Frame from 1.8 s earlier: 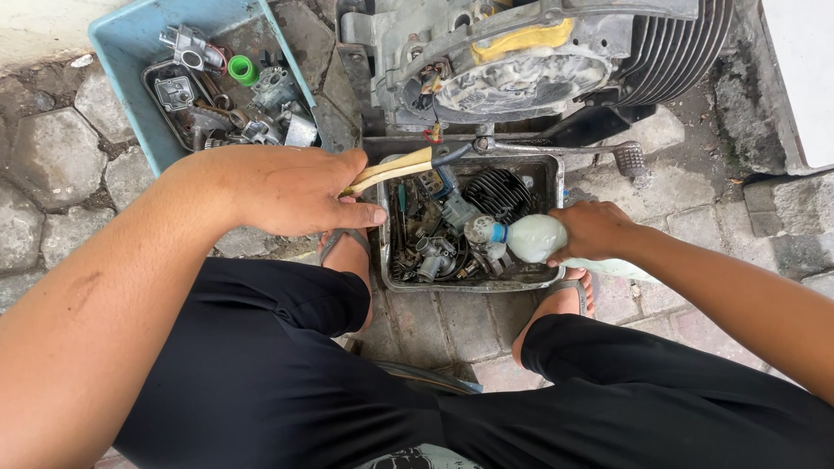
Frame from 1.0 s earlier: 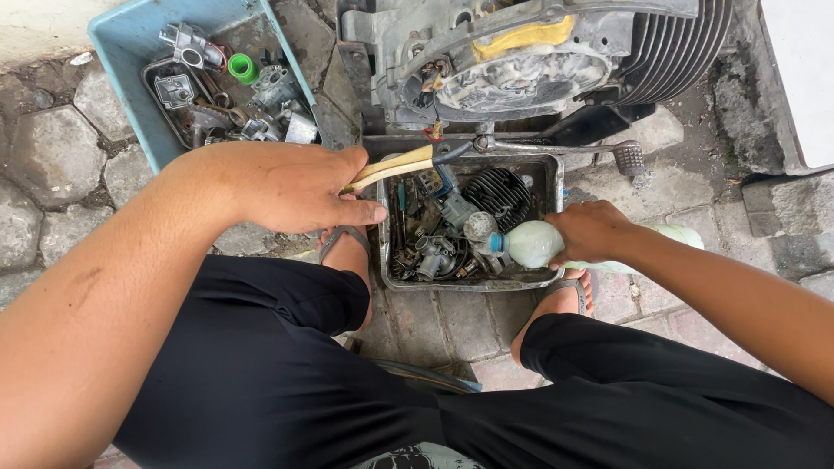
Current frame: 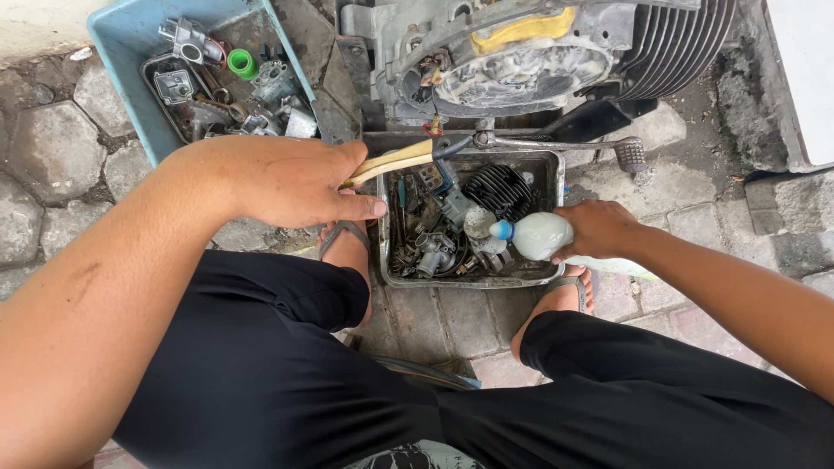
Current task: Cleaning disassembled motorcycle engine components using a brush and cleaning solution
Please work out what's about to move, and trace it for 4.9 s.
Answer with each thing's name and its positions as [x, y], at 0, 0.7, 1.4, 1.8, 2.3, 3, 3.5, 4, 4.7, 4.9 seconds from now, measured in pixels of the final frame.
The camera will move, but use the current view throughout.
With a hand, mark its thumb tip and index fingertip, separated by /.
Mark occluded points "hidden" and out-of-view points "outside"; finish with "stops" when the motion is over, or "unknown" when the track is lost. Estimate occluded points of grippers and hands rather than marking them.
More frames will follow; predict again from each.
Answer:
wooden-handled paintbrush: [395, 160] [392, 159] [388, 158] [388, 158] [390, 159] [470, 214] [512, 199] [524, 220] [546, 218] [573, 173]
plastic bottle with blue cap and green base: [584, 245] [579, 245] [581, 246] [582, 245] [587, 248] [585, 229] [645, 203] [672, 199] [692, 201] [692, 201]
crankshaft with piston: [485, 240] [485, 240] [485, 240] [485, 240] [485, 240] [485, 240] [485, 240] [500, 250] [482, 243] [477, 220]
left hand: [379, 202]/[345, 196] [378, 202]/[342, 195] [372, 203]/[336, 194] [373, 201]/[336, 195] [375, 202]/[338, 194] [444, 255]/[444, 215] [502, 257]/[495, 206] [501, 267]/[505, 226] [477, 262]/[515, 201] [472, 254]/[520, 161]
right hand: [548, 264]/[554, 227] [544, 264]/[548, 231] [545, 267]/[547, 236] [547, 264]/[553, 231] [552, 268]/[557, 240] [561, 249]/[573, 207] [633, 224]/[666, 188] [666, 229]/[706, 185] [560, 270]/[546, 190] [608, 167]/[581, 154]

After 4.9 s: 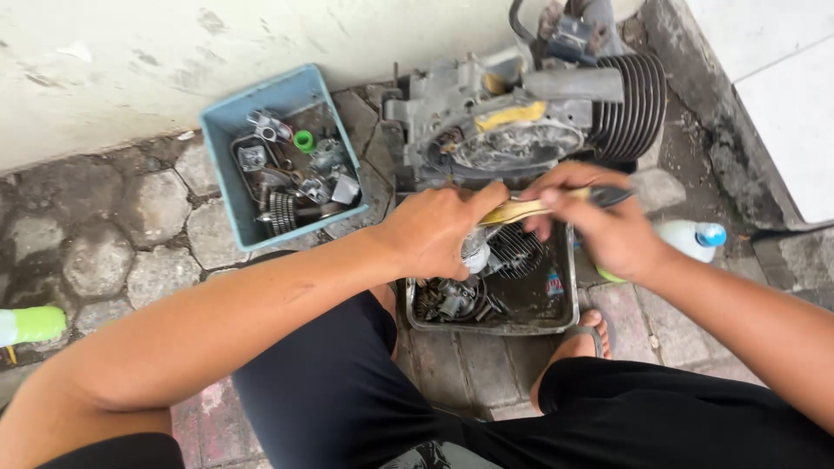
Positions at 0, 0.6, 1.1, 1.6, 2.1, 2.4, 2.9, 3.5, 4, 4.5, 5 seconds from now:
wooden-handled paintbrush: [532, 207] [494, 194] [505, 239] [520, 174] [570, 170] [549, 186] [570, 175] [566, 165] [590, 178] [528, 217] [537, 227]
crankshaft with piston: [476, 253] [444, 216] [468, 219] [467, 220] [482, 216] [469, 209] [503, 212] [512, 221] [473, 258] [475, 266] [480, 263]
left hand: [467, 272]/[497, 202] [427, 238]/[447, 183] [452, 247]/[462, 176] [423, 245]/[431, 198] [431, 241]/[406, 148] [476, 191]/[477, 188] [495, 165]/[519, 175] [508, 232]/[541, 213] [478, 265]/[453, 265] [483, 276]/[457, 274] [492, 271]/[481, 274]
right hand: [547, 200]/[533, 194] [516, 211]/[491, 190] [475, 190]/[472, 193] [492, 171]/[499, 199] [541, 156]/[550, 203] [517, 170]/[518, 213] [511, 152]/[540, 185] [594, 152]/[592, 183] [594, 142]/[591, 170] [532, 237]/[524, 217] [539, 226]/[539, 229]

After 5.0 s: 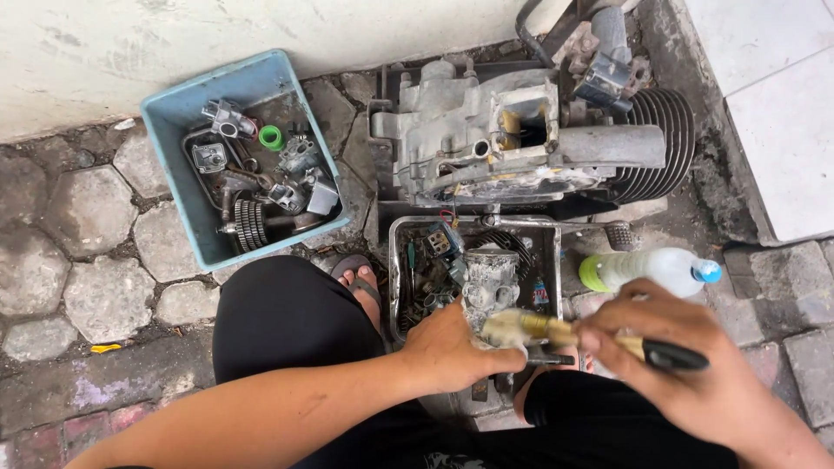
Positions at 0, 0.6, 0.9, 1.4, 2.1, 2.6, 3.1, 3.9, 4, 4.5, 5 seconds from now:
wooden-handled paintbrush: [593, 339] [588, 309] [608, 304] [580, 331] [585, 326] [569, 356] [566, 351] [568, 303] [562, 304] [541, 303] [604, 329]
crankshaft with piston: [495, 319] [473, 327] [466, 330] [466, 349] [474, 350] [470, 348] [469, 347] [465, 359] [456, 364] [408, 405] [464, 363]
left hand: [525, 361]/[505, 349] [507, 359]/[517, 328] [496, 361]/[462, 342] [498, 381]/[458, 370] [502, 401]/[460, 337] [496, 394]/[460, 347] [496, 384]/[470, 347] [485, 403]/[462, 342] [475, 411]/[464, 352] [432, 456]/[452, 368] [497, 394]/[510, 351]
right hand: [598, 342]/[594, 337] [600, 304]/[581, 312] [636, 310]/[613, 299] [582, 343]/[573, 333] [586, 351]/[581, 343] [586, 364]/[574, 354] [574, 356]/[574, 354] [611, 327]/[571, 293] [596, 333]/[561, 293] [547, 304]/[535, 298] [608, 327]/[610, 322]

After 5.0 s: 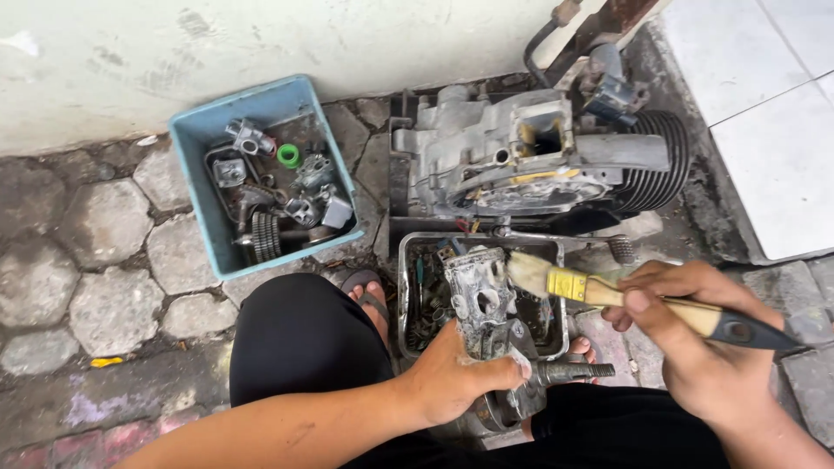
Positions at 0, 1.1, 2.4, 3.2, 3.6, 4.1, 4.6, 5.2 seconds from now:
wooden-handled paintbrush: [628, 300] [669, 296] [636, 337] [640, 319] [657, 310] [587, 294] [716, 369] [732, 406]
crankshaft with piston: [495, 341] [522, 328] [515, 330] [517, 332] [522, 335] [539, 350] [599, 373] [579, 360]
left hand: [529, 366]/[537, 331] [557, 361]/[544, 327] [552, 357]/[524, 341] [554, 364]/[509, 344] [557, 373]/[522, 331] [572, 394]/[549, 341] [559, 420]/[592, 327] [536, 324]/[561, 309]
right hand: [632, 297]/[633, 293] [673, 303]/[671, 296] [633, 342]/[623, 327] [625, 329]/[620, 321] [658, 309]/[641, 307] [536, 337]/[529, 276] [600, 407]/[616, 302] [607, 421]/[641, 321]

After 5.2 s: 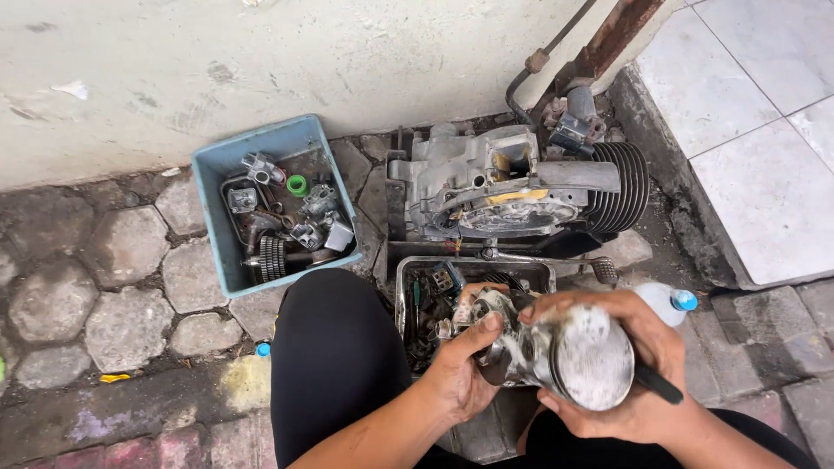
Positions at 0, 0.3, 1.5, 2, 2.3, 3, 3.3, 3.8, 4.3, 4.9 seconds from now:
wooden-handled paintbrush: [645, 377] [636, 353] [583, 331] [618, 333] [690, 313] [661, 308] [680, 303] [695, 298] [664, 288] [684, 290]
crankshaft with piston: [534, 352] [518, 344] [474, 295] [472, 257] [468, 236] [468, 234] [466, 233] stops
left hand: [501, 323]/[528, 314] [497, 312]/[485, 278] [499, 318]/[473, 238] [493, 264]/[459, 198] [466, 223]/[447, 167] [450, 184]/[444, 184] [450, 183]/[442, 181] [451, 182]/[450, 179] [449, 181]/[442, 183] [448, 182]/[441, 181]
right hand: [548, 396]/[574, 308] [575, 412]/[575, 323] [579, 335]/[573, 333] [652, 334]/[629, 321] [751, 334]/[716, 320] [679, 350]/[673, 313] [730, 338]/[696, 318] [767, 337]/[716, 308] [737, 295]/[684, 281] [766, 315]/[708, 303]

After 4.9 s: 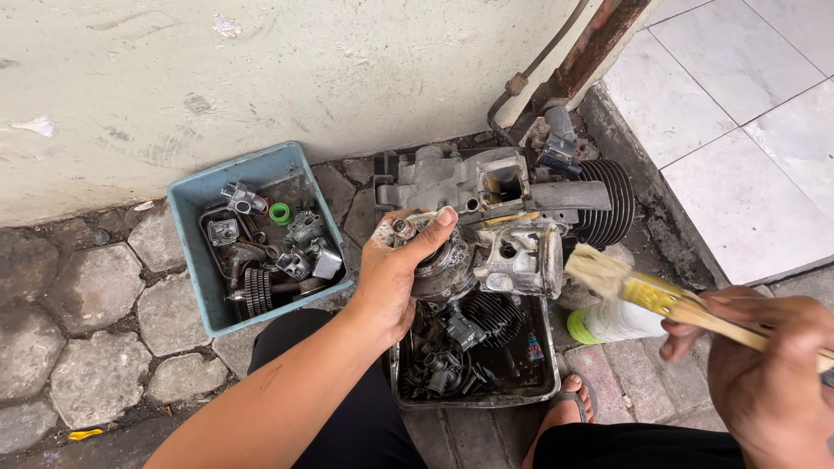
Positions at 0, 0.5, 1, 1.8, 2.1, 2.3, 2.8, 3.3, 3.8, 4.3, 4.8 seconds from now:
wooden-handled paintbrush: [691, 309] [681, 326] [596, 365] [589, 354] [661, 320] [696, 314] [631, 308] [624, 325] [596, 348] [585, 362] [584, 360]
crankshaft with piston: [467, 262] [461, 254] [464, 255] [469, 257] [469, 264] [478, 300] [485, 321] [480, 311] [477, 306] [473, 302] [469, 298]
left hand: [451, 215]/[440, 213] [442, 212]/[429, 208] [445, 214]/[429, 211] [457, 225]/[427, 215] [456, 236]/[446, 218] [492, 301]/[468, 237] [502, 336]/[491, 275] [500, 324]/[481, 261] [496, 312]/[476, 257] [500, 312]/[473, 253] [514, 331]/[467, 250]
right hand: [774, 331]/[714, 320] [721, 354]/[692, 339] [595, 394]/[588, 368] [590, 377]/[579, 359] [723, 297]/[676, 309] [780, 300]/[720, 308] [645, 301]/[624, 299] [644, 320]/[623, 317] [599, 372]/[590, 358] [574, 393]/[562, 376] [575, 390]/[560, 378]

